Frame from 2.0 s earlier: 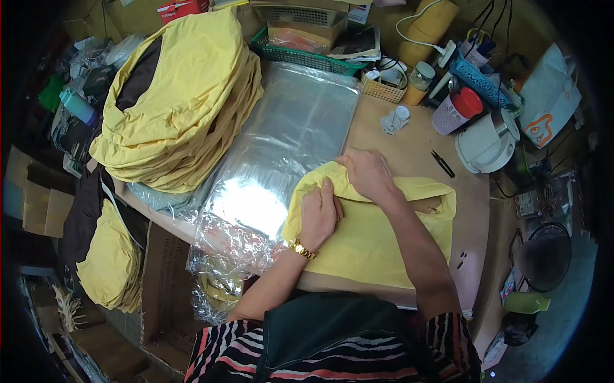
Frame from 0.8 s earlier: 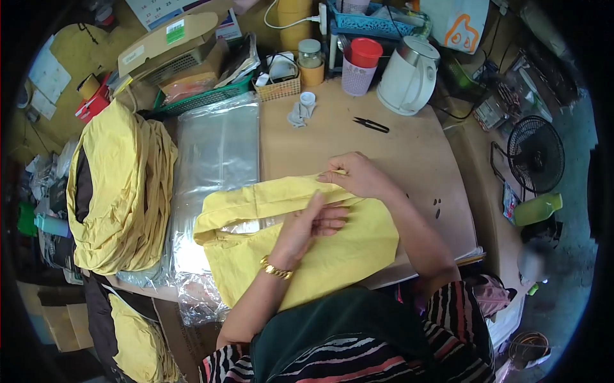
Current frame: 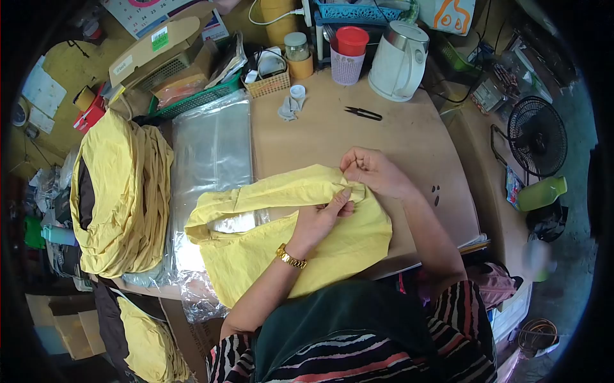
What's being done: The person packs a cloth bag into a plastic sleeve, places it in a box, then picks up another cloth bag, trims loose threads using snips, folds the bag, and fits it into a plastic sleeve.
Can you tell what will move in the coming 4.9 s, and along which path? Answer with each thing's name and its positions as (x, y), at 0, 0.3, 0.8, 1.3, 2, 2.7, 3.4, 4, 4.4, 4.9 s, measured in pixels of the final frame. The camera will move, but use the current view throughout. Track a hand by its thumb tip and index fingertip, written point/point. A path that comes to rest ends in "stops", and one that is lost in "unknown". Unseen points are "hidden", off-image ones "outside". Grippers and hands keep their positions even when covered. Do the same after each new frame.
yellow cloth shoulder bag: (293, 237) (292, 238) (301, 233) (312, 224) (320, 215) (326, 200) (320, 211) (316, 219) (326, 208) (326, 208)
clear plastic sleeve: hidden hidden hidden hidden hidden hidden hidden hidden (192, 215) (179, 226)
left hand: (345, 191)/(347, 194) (348, 194)/(351, 199) (225, 182)/(213, 164) (317, 240)/(296, 206) (259, 277)/(263, 258) (266, 265)/(269, 251) (297, 235)/(260, 201) (263, 287)/(248, 260) (186, 286)/(180, 284) (206, 262)/(185, 240)
right hand: (345, 173)/(345, 173) (340, 173)/(342, 176) (332, 162)/(330, 134) (322, 230)/(328, 193) (409, 233)/(408, 230) (411, 226)/(407, 222) (355, 214)/(363, 180) (352, 214)/(352, 183) (210, 279)/(203, 265) (186, 260)/(188, 256)

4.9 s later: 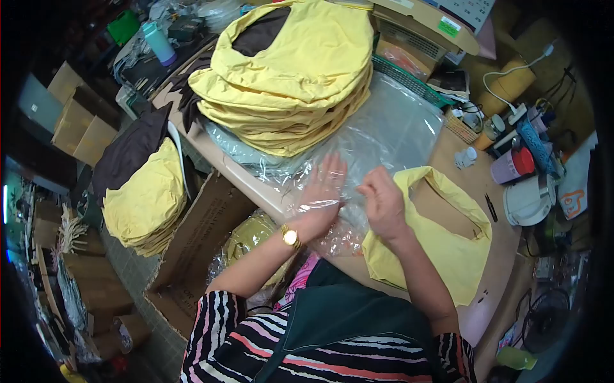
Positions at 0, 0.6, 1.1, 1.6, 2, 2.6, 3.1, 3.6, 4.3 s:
clear plastic sleeve: (369, 158) (378, 162) (374, 159) (371, 156) (375, 164) (187, 197) (330, 230) (407, 257) (412, 268)
left hand: (341, 201)/(348, 170) (350, 173)/(343, 171) (323, 178)/(323, 158) (306, 190)/(310, 183) (327, 223)/(318, 229) (182, 141)/(196, 117) (463, 258)/(464, 240) (432, 243)/(430, 235) (447, 228)/(439, 244)
right hand: (359, 190)/(365, 189) (314, 250)/(313, 241) (322, 198)/(340, 161) (311, 195)/(328, 158) (311, 200)/(327, 156) (309, 198)/(319, 174) (436, 243)/(432, 241) (489, 264)/(485, 265) (448, 255)/(449, 266)

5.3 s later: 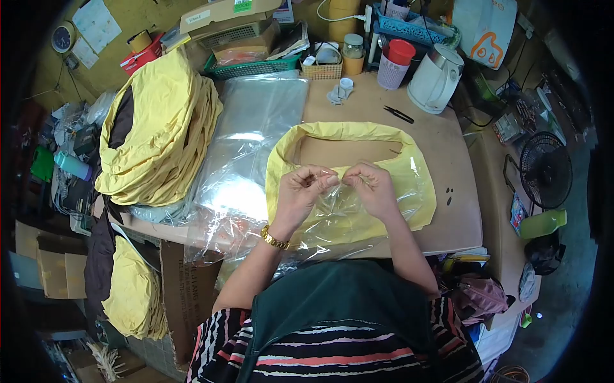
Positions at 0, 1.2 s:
clear plastic sleeve: (312, 220) (311, 207)
left hand: (330, 174)/(331, 175) (240, 114)/(242, 128)
right hand: (344, 183)/(343, 182) (402, 240)/(391, 222)

